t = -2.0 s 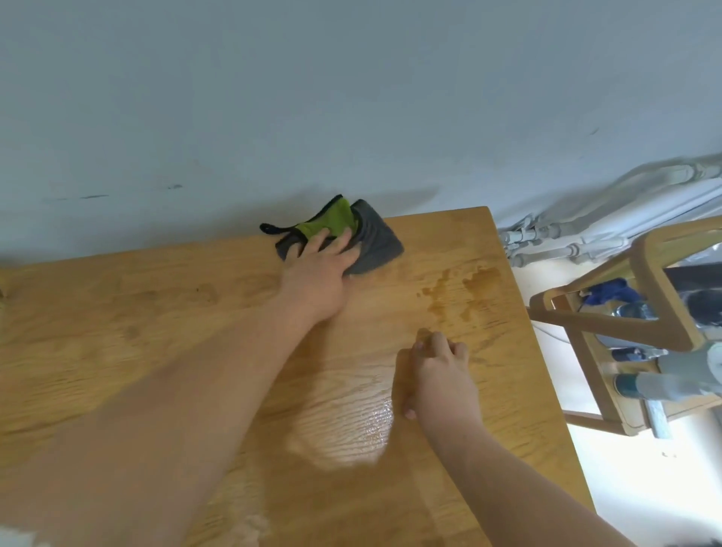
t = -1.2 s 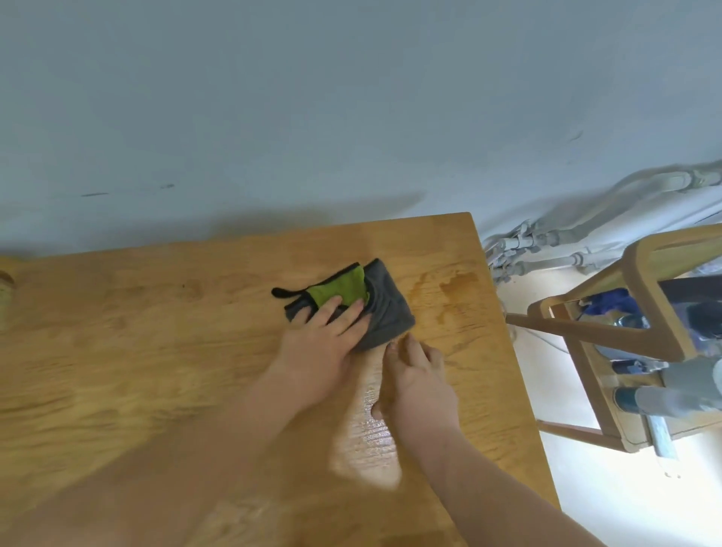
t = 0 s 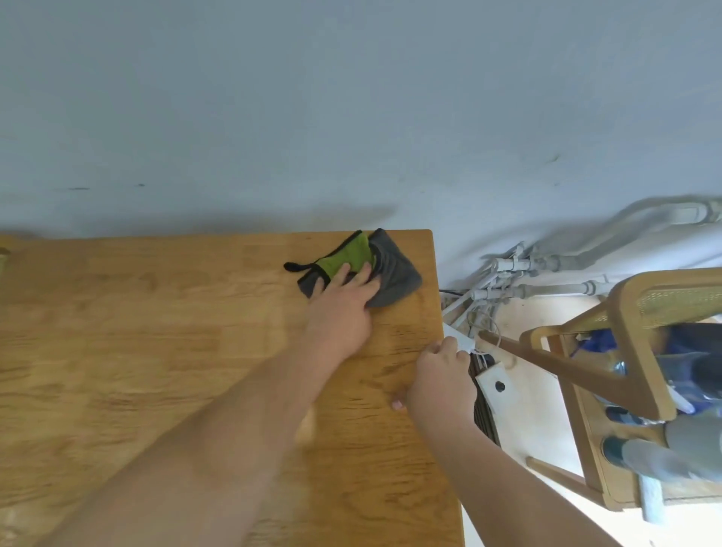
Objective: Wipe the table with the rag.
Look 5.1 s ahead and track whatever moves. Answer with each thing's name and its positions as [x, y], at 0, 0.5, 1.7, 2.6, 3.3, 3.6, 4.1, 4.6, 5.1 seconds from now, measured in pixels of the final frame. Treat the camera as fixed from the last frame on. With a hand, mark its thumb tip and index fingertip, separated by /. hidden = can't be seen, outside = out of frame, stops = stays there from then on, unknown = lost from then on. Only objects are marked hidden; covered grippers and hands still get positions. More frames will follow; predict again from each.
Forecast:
gray and green rag: [361, 268] [398, 235] [411, 269] [420, 508] outside outside [357, 488] outside [358, 481]
left hand: [362, 302]/[380, 269] [401, 263]/[419, 238] [406, 299]/[430, 277] outside/[443, 530] outside outside/[359, 546] [366, 505]/[393, 465] outside/[443, 546] [361, 502]/[379, 454]
right hand: [392, 397]/[433, 352] [394, 395]/[428, 359] [390, 400]/[441, 340] outside/[487, 502] outside outside outside/[446, 542] outside [450, 514]/[451, 497]

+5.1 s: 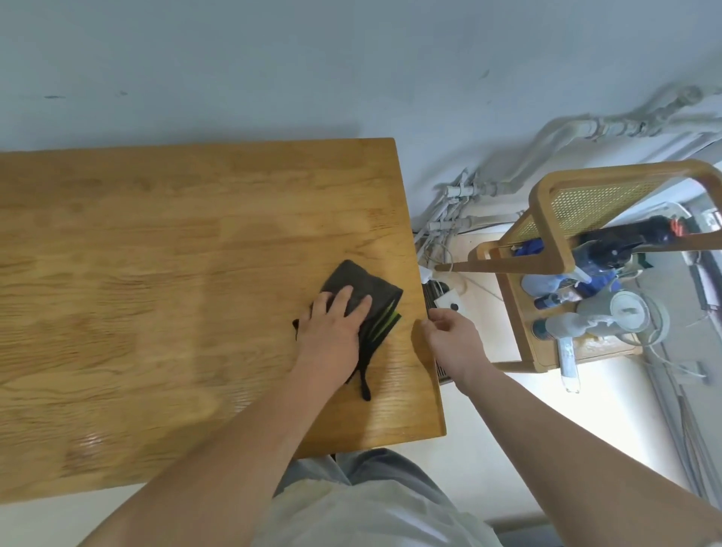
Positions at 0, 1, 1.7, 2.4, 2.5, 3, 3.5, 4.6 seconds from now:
gray and green rag: [352, 311] [356, 214] [392, 180] [367, 192] [378, 206] [351, 235] [340, 225] [261, 157]
left hand: [355, 326]/[366, 291] [372, 225]/[368, 196] [391, 185]/[408, 171] [369, 206]/[375, 181] [386, 228]/[391, 199] [356, 257]/[367, 229] [227, 213]/[208, 172] [224, 226]/[205, 168]
right hand: [422, 318]/[422, 315] [400, 257]/[407, 221] [400, 253]/[408, 218] [390, 258]/[410, 205] [397, 261]/[412, 226] [385, 249]/[387, 237] [298, 241]/[335, 223] [235, 165]/[247, 158]

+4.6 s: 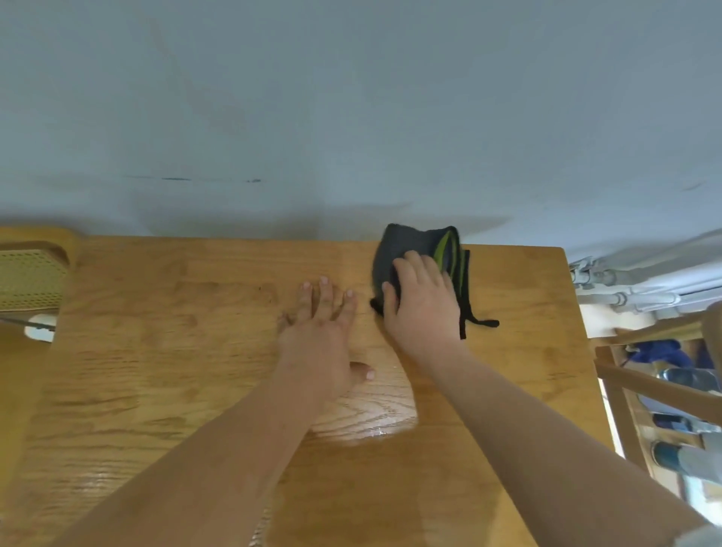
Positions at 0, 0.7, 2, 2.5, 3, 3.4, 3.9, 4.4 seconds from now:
gray and green rag: [421, 276] [418, 325] outside outside outside outside outside [309, 514]
left hand: [374, 367]/[350, 284] [364, 378]/[349, 291] outside outside outside outside outside/[183, 512] [162, 502]/[200, 416]
right hand: [390, 286]/[396, 271] [391, 344]/[398, 311] outside outside outside outside outside/[311, 531] outside/[294, 503]

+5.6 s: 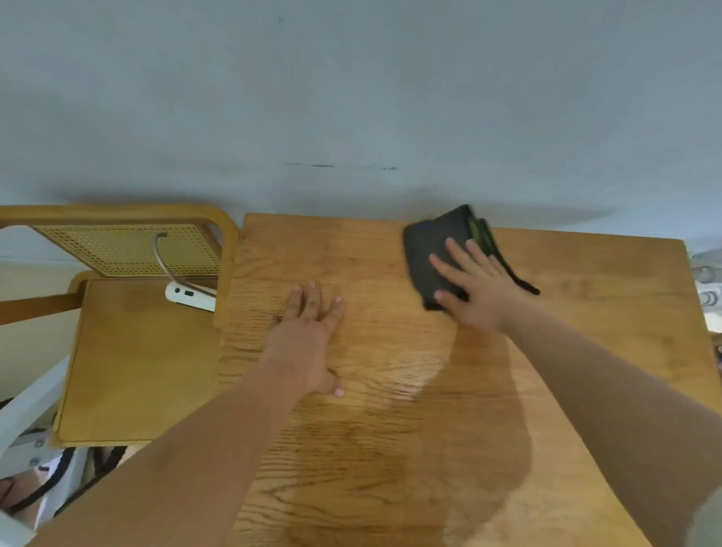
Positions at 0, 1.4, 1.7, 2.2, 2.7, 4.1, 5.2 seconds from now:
gray and green rag: [450, 257] [305, 231] [275, 223] [365, 318] [268, 313] [372, 457] outside
left hand: [344, 389]/[339, 290] [263, 365]/[257, 287] [261, 366]/[258, 289] [263, 372]/[257, 292] [195, 401]/[191, 343] [418, 495]/[399, 427] outside
right hand: [438, 288]/[436, 255] [275, 260]/[276, 224] [243, 251]/[241, 216] [331, 341]/[344, 303] [238, 347]/[238, 306] outside outside

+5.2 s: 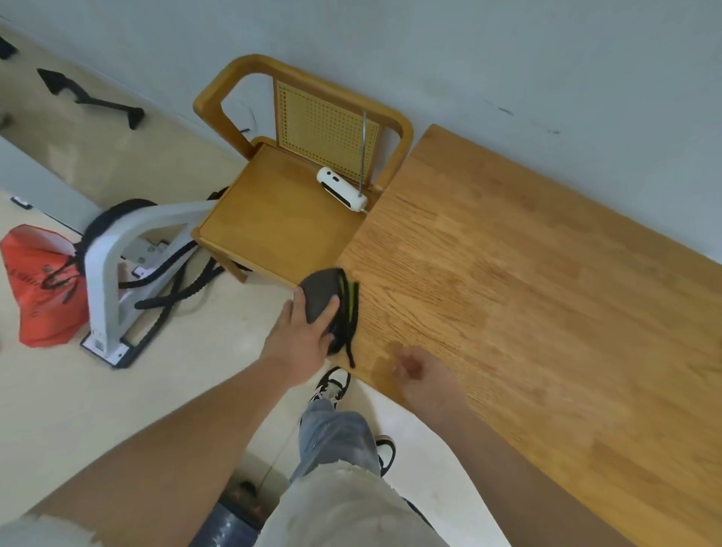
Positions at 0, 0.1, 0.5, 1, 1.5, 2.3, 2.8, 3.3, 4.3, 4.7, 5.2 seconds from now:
gray and green rag: [328, 309] [327, 292] [326, 289] [374, 213] [366, 237] [444, 135] [474, 144] [444, 134] [472, 165] [509, 178] [564, 182]
left hand: [329, 330]/[330, 291] [329, 308]/[327, 271] [331, 310]/[322, 269] [379, 231]/[369, 193] [372, 231]/[358, 219] [445, 135]/[447, 124] [492, 153]/[489, 156] [462, 127]/[449, 135] [481, 193]/[495, 167] [512, 204]/[532, 181] [592, 195]/[579, 200]
right hand: [398, 365]/[394, 353] [396, 353]/[391, 341] [388, 273]/[396, 258] [413, 228]/[428, 210] [415, 198]/[435, 172] [436, 206]/[467, 166] [436, 206]/[467, 167] [436, 206]/[468, 166] [553, 224]/[570, 190] [576, 243]/[594, 199] [567, 249]/[586, 209]

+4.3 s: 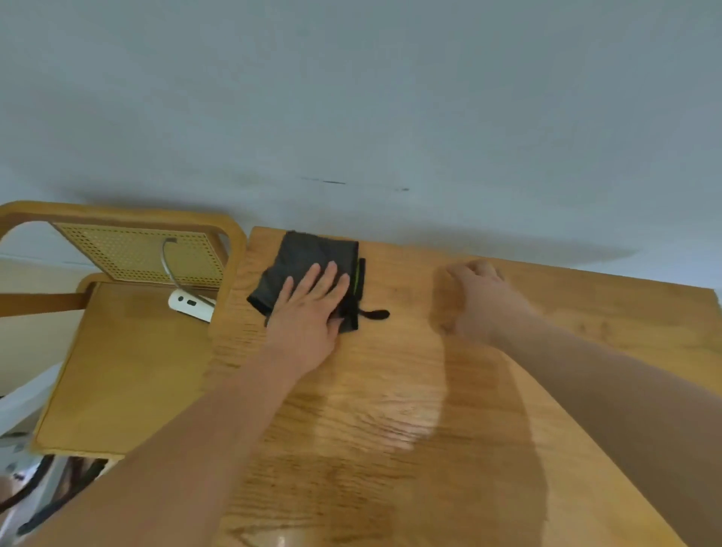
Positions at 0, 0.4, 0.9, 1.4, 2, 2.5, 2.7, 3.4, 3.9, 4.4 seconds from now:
gray and green rag: [310, 280] [365, 277] [440, 245] [273, 225] [395, 245] [503, 265] [481, 257] [519, 263] [600, 286] [601, 281]
left hand: [337, 311]/[342, 269] [382, 307]/[397, 268] [478, 252]/[466, 260] [308, 220]/[298, 234] [435, 244]/[421, 246] [550, 270]/[536, 259] [518, 254]/[495, 255] [562, 260]/[538, 257] [624, 326]/[641, 289] [639, 281]/[621, 269]
right hand: [440, 326]/[447, 264] [479, 332]/[482, 256] [473, 335]/[480, 262] [482, 337]/[487, 266] [480, 333]/[487, 261] [597, 355]/[598, 263] [603, 357]/[602, 266] [595, 352]/[618, 270] [688, 384]/outside [686, 378]/outside

